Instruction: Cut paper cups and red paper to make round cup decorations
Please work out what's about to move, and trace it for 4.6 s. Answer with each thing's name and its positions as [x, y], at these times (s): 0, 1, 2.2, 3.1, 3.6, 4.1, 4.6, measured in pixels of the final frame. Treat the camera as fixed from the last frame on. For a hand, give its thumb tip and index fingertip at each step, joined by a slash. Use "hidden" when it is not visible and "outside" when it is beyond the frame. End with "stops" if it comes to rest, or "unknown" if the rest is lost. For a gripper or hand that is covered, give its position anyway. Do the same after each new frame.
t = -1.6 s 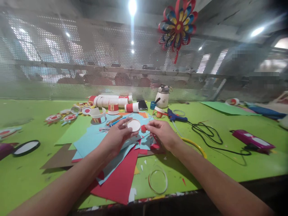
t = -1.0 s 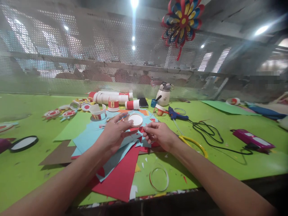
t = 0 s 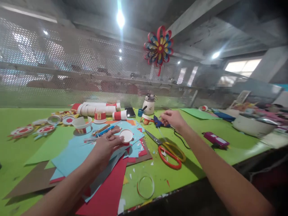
blue hot glue gun: [158, 122] [176, 106] [146, 131] stops
right hand: [159, 115]/[159, 118] [169, 106]/[169, 104] [148, 137]/[150, 146] [147, 136]/[151, 146] stops

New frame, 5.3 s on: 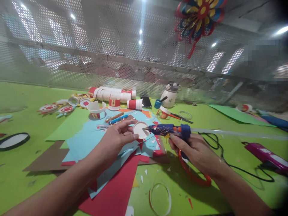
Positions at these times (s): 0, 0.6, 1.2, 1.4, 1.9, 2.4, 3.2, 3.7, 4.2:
round white paper cup base: [140, 130] [141, 129] [139, 129] [139, 129] [141, 129] [141, 125] [141, 132] [143, 135] [144, 135]
small red paper hexagon: hidden hidden hidden hidden hidden hidden [153, 128] [145, 135] [145, 136]
blue hot glue gun: [171, 130] [188, 115] [182, 116] [181, 118] [181, 120] [184, 122] stops
left hand: [140, 135]/[139, 122] [140, 132]/[139, 120] [140, 135]/[137, 120] [139, 135]/[137, 121] [140, 134]/[139, 121] [139, 131]/[138, 115] [141, 136]/[139, 122] [144, 141]/[144, 126] [146, 136]/[142, 126]
right hand: [170, 137]/[174, 151] [187, 119]/[183, 127] [181, 118]/[182, 115] [180, 120]/[180, 117] [176, 116]/[174, 115] [147, 141]/[145, 137] [158, 130]/[157, 132] [147, 137]/[146, 140] [147, 137]/[148, 142]

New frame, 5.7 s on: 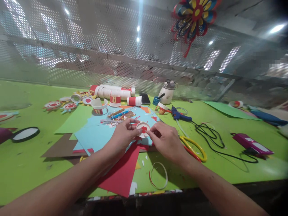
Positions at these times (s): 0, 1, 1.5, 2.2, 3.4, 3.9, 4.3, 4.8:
left hand: [146, 129]/[139, 122] [144, 130]/[144, 125] [145, 131]/[146, 125] [144, 131]/[147, 124] [144, 127]/[143, 119] [144, 128]/[143, 120] [145, 127]/[144, 120] [146, 132]/[147, 123]
right hand: [148, 131]/[151, 135] [148, 129]/[151, 119] [149, 129]/[151, 119] [153, 126]/[152, 119] [150, 132]/[145, 124] [149, 133]/[145, 124] [152, 127]/[156, 114] [147, 131]/[152, 116]

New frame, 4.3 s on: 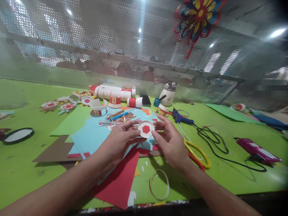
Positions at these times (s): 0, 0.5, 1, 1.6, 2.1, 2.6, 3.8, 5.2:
round white paper cup base: [146, 129] [149, 133] [149, 134] [148, 134] [149, 137] [149, 136] [146, 137] [142, 132]
small red paper hexagon: [146, 129] [149, 133] [149, 134] [148, 133] [148, 137] [149, 136] [146, 137] [142, 132]
left hand: [146, 131]/[145, 123] [147, 136]/[148, 126] [149, 137]/[150, 127] [147, 137]/[148, 128] [148, 140]/[149, 130] [150, 141]/[150, 131] [144, 139]/[147, 131] [141, 132]/[143, 124]
right hand: [153, 131]/[157, 117] [148, 135]/[153, 119] [148, 134]/[151, 121] [151, 127]/[151, 121] [148, 133]/[148, 123] [147, 136]/[148, 123] [155, 129]/[154, 119] [168, 121]/[166, 115]

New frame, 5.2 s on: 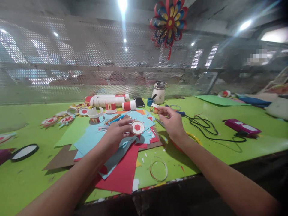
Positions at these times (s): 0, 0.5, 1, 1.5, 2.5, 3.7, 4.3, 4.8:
round white paper cup base: [137, 128] [141, 130] [139, 124] [135, 118] [139, 124] [110, 107] [110, 115] [101, 118]
small red paper hexagon: [137, 127] [141, 129] [139, 123] [135, 118] [138, 124] [110, 107] [110, 114] [100, 118]
left hand: [136, 127]/[137, 121] [139, 128]/[142, 123] [143, 132]/[140, 118] [140, 127]/[137, 114] [141, 133]/[140, 118] [115, 108]/[108, 104] [115, 116]/[111, 112] [105, 120]/[101, 120]
right hand: [159, 114]/[157, 110] [145, 125]/[141, 123] [150, 118]/[146, 118] [156, 112]/[154, 115] [140, 125]/[138, 114] [161, 107]/[161, 104] [153, 114]/[151, 113] [150, 117]/[149, 115]

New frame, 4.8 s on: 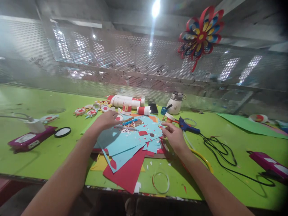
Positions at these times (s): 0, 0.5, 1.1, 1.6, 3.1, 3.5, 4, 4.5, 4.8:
round white paper cup base: [119, 119] [120, 127] stops
small red paper hexagon: [118, 119] [120, 127] stops
small red paper strip: [143, 133] [143, 133] [143, 133] [143, 133] [152, 130] stops
left hand: [121, 121]/[118, 120] [121, 129]/[120, 124] [140, 130]/[142, 131] [144, 134]/[146, 131] [147, 129]/[149, 125] [150, 129]/[147, 130] [150, 130]/[147, 130] [148, 129]/[147, 130] [150, 131]/[147, 133]
right hand: [162, 128]/[161, 125] [161, 129]/[160, 126] [163, 129]/[161, 126] [163, 129]/[160, 126] [155, 131]/[157, 128] stops

